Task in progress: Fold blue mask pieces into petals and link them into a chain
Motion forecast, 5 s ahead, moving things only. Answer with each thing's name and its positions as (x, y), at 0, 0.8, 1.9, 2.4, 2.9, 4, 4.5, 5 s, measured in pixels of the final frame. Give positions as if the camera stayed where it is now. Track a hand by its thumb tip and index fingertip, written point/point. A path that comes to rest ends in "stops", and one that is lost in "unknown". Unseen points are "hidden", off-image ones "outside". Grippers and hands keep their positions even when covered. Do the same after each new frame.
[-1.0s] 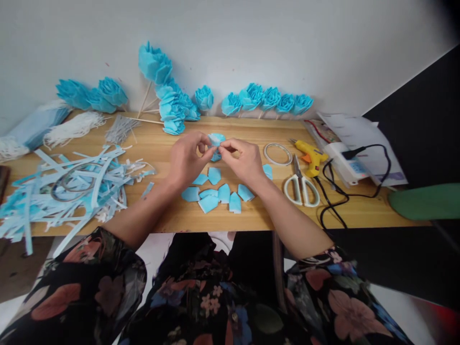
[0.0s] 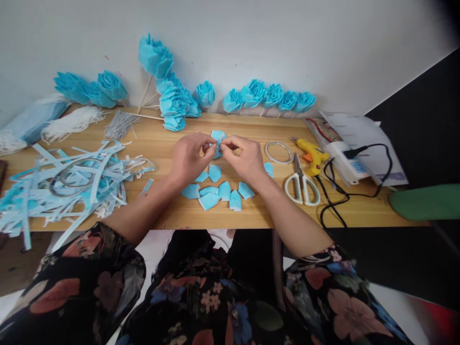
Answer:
left hand: (214, 146)/(216, 149) (219, 143)/(209, 149) (214, 144)/(213, 147) (214, 145)/(215, 149) (213, 146)/(215, 151) (206, 137)/(205, 135) (210, 133)/(206, 137) (161, 135)/(155, 144)

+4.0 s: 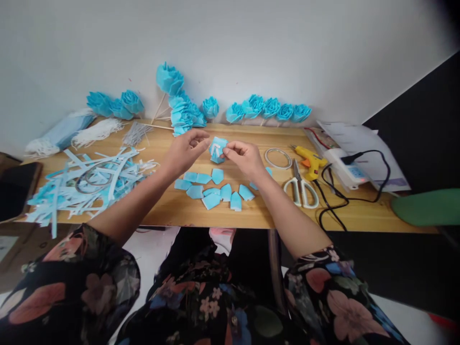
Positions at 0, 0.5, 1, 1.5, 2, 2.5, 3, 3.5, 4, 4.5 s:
left hand: (210, 143)/(209, 141) (213, 140)/(210, 143) (171, 141)/(166, 149) (196, 150)/(195, 146) (219, 153)/(213, 154) (217, 147)/(212, 150) (219, 142)/(217, 145) (221, 146)/(220, 146) (224, 150)/(222, 153) (223, 151)/(222, 153)
right hand: (222, 149)/(222, 155) (224, 149)/(223, 154) (226, 145)/(225, 150) (225, 146)/(225, 150) (227, 144)/(220, 141) (224, 150)/(215, 146) (224, 151)/(221, 151) (226, 147)/(225, 148) (225, 150)/(223, 152) (225, 151)/(223, 153)

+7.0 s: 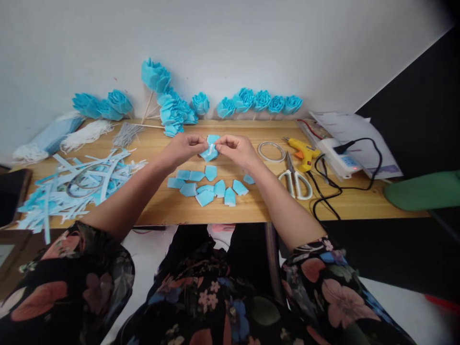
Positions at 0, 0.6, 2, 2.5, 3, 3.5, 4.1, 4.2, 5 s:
blue mask petal piece: (211, 149) (212, 143) (212, 144) (212, 143) (217, 139) (220, 137) (235, 125) (236, 125) (228, 134)
chain of linked blue petals: (211, 151) (211, 151) (211, 151) (211, 151) (211, 151) (211, 151) (211, 151) (213, 141) (208, 133)
left hand: (208, 148)/(207, 151) (206, 134)/(205, 138) (214, 142)/(211, 151) (213, 144)/(211, 150) (212, 145)/(211, 150) (128, 148)/(126, 157) (205, 132)/(207, 136) (207, 132)/(207, 137) (214, 126)/(207, 131)
right hand: (215, 147)/(213, 147) (218, 141)/(216, 144) (217, 143)/(212, 146) (216, 143)/(212, 147) (225, 133)/(224, 136) (227, 130)/(227, 133) (244, 119)/(244, 122) (244, 119)/(245, 122) (234, 127)/(231, 130)

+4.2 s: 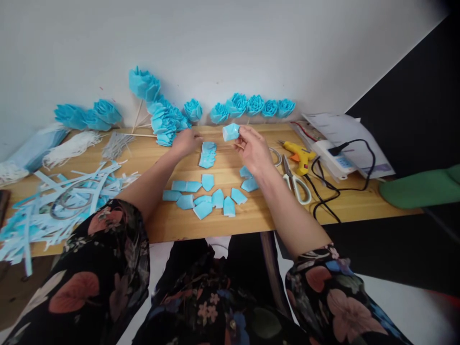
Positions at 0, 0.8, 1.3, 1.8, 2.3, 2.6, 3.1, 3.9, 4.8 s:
blue mask petal piece: (231, 132) (223, 142) hidden hidden hidden hidden hidden hidden hidden
chain of linked blue petals: (208, 154) (205, 174) (247, 172) (247, 164) (194, 147) (190, 146) (193, 152) (193, 150) (215, 163)
left hand: (202, 139)/(201, 144) (208, 134)/(201, 140) (210, 135)/(214, 148) (222, 159)/(218, 165) (205, 143)/(203, 150) (207, 141)/(206, 151) (209, 142)/(207, 152) (205, 145)/(200, 144) (211, 149)/(205, 157)
right hand: (238, 127)/(239, 129) (229, 136)/(226, 138) (228, 134)/(226, 138) (232, 128)/(229, 134) (220, 142)/(221, 143) (219, 143)/(219, 144) (220, 143)/(220, 144) (217, 143)/(215, 145) (214, 151)/(216, 155)

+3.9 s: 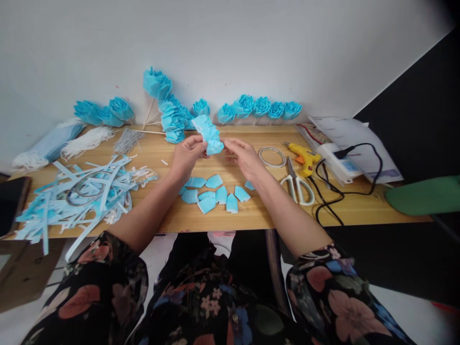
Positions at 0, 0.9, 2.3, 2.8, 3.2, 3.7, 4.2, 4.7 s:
chain of linked blue petals: (208, 135) (218, 147) (216, 144) (218, 144) (215, 143) (219, 137) (222, 141) (215, 147)
left hand: (212, 142)/(207, 141) (217, 147)/(211, 154) (217, 144)/(210, 151) (217, 143)/(212, 155) (215, 143)/(210, 151) (219, 153)/(213, 140) (213, 143)/(214, 144) (210, 141)/(208, 149)
right hand: (224, 141)/(222, 143) (220, 149)/(222, 152) (228, 134)/(220, 151) (219, 148)/(221, 151) (221, 145)/(220, 150) (223, 149)/(221, 148) (221, 147)/(221, 148) (216, 152)/(218, 155)

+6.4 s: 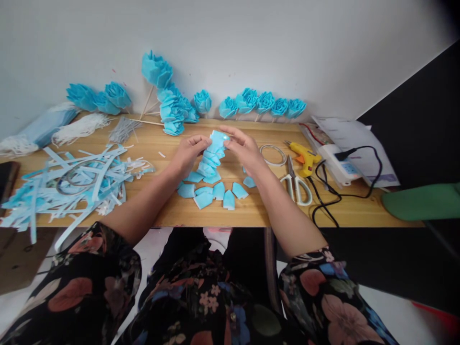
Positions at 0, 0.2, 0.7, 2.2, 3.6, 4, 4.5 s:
left hand: (215, 140)/(211, 148) (210, 135)/(207, 146) (211, 135)/(207, 145) (212, 138)/(209, 127) (217, 138)/(210, 120) (218, 139)/(212, 122) (214, 135)/(206, 120)
right hand: (220, 141)/(217, 129) (227, 131)/(224, 125) (219, 141)/(217, 141) (216, 143)/(215, 147) (222, 138)/(218, 127) (219, 143)/(217, 128) (222, 138)/(220, 127)

